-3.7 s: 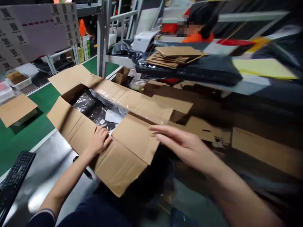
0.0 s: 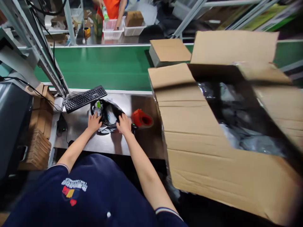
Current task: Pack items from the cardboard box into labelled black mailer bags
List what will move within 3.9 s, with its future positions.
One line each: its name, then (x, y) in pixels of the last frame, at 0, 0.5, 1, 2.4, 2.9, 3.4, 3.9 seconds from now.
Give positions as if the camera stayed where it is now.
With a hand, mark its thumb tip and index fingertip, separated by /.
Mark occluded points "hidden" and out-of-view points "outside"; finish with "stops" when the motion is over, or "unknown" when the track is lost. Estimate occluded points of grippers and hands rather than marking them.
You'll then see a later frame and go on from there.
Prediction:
left hand: (101, 122)/(101, 116) (91, 110)/(92, 114) (105, 123)/(106, 121) unknown
right hand: (118, 123)/(118, 117) (119, 113)/(119, 114) (107, 130)/(108, 121) unknown

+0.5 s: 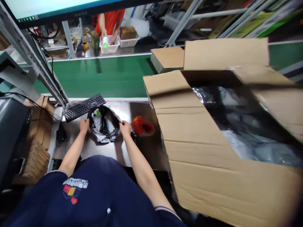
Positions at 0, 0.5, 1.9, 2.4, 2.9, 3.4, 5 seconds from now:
item in grey and black plastic bag: (105, 124) (104, 129) hidden hidden (109, 128) (109, 125) (102, 132)
left hand: (89, 119)/(91, 123) (103, 131)/(104, 129) unknown
right hand: (118, 122)/(118, 122) (105, 138)/(107, 129) unknown

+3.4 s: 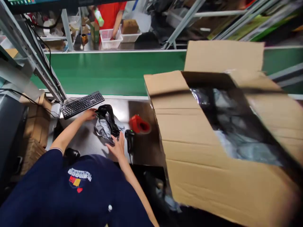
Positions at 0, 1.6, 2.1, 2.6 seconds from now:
item in grey and black plastic bag: (107, 124) (101, 130) (99, 128) (95, 123)
left hand: (94, 118)/(95, 117) (87, 133)/(86, 129) (93, 135)/(92, 126) (96, 131)/(92, 124)
right hand: (107, 142)/(111, 138) (104, 133)/(110, 128) (112, 140)/(117, 137) (103, 153)/(101, 150)

